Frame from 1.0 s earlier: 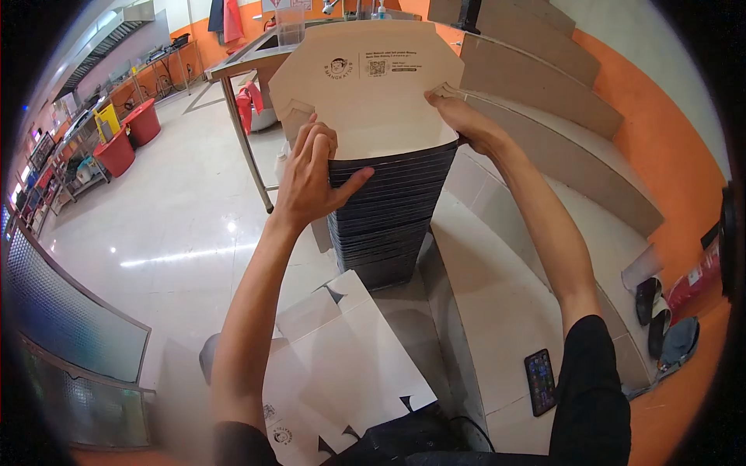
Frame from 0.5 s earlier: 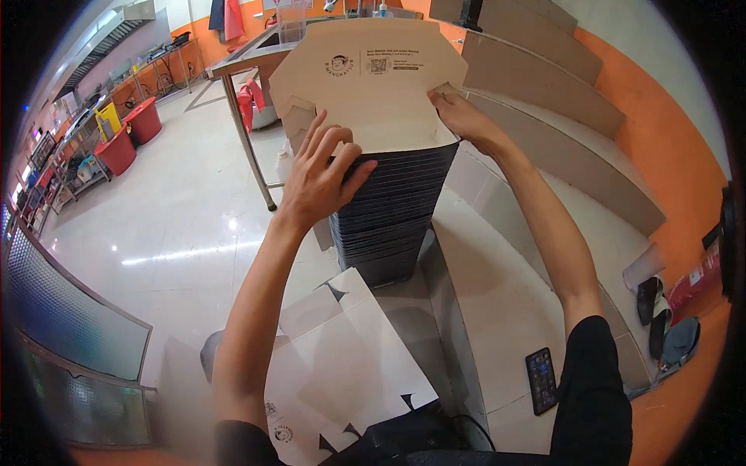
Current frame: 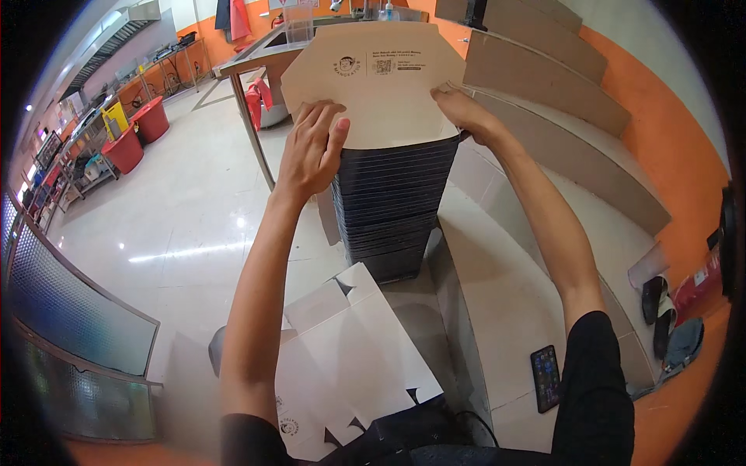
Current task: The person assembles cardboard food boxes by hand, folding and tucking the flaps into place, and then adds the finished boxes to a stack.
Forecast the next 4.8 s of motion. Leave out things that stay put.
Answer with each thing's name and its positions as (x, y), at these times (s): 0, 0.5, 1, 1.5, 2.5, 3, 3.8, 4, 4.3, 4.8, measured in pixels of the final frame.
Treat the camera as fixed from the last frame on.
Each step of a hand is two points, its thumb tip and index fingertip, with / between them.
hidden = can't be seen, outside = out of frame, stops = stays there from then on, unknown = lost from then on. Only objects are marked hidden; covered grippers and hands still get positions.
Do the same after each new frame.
folded cardboard food box with open lid: (382, 100) (385, 99) (378, 97) (367, 95) stops
die-cut cardboard box blank: (344, 359) (344, 359) (344, 359) (344, 359) (335, 348) (307, 354) (362, 314) (318, 324) (315, 329) (304, 331)
left hand: (344, 119)/(340, 112) (319, 113)/(334, 101) (316, 149)/(330, 153) (259, 336)/(211, 313) (259, 398)/(231, 391) (279, 389)/(298, 356) (203, 378)/(220, 358) (265, 388)/(291, 357) (354, 348)/(362, 336) (357, 362)/(375, 356)
right hand: (429, 88)/(428, 101) (432, 89)/(427, 105) (451, 121)/(424, 127) (405, 309)/(420, 273) (397, 344)/(395, 317) (382, 353)/(385, 327) (414, 307)/(415, 286) (409, 345)/(404, 318) (396, 407)/(381, 371) (388, 394)/(376, 361)

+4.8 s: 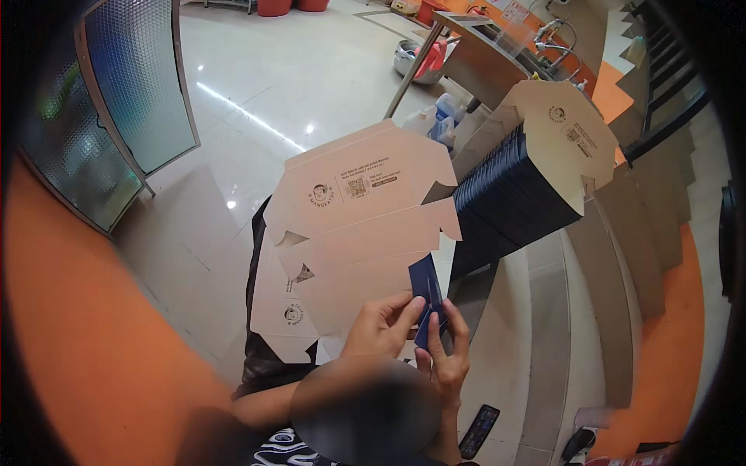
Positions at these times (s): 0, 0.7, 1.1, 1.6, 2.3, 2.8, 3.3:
die-cut cardboard box blank: (364, 250) (399, 251) (423, 250) (340, 217) (338, 258) (414, 233) (418, 255)
left hand: (420, 303)/(430, 309) (449, 341)/(454, 327) (319, 297)/(343, 281) (318, 297)/(330, 298) (279, 270)/(246, 227) (334, 316)/(318, 277) (348, 332)/(337, 290)
right hand: (415, 347)/(428, 314) (464, 343)/(474, 311) (508, 330)/(478, 303) (477, 218)/(483, 182) (333, 356)/(317, 337) (409, 362)/(480, 319) (448, 379)/(464, 329)

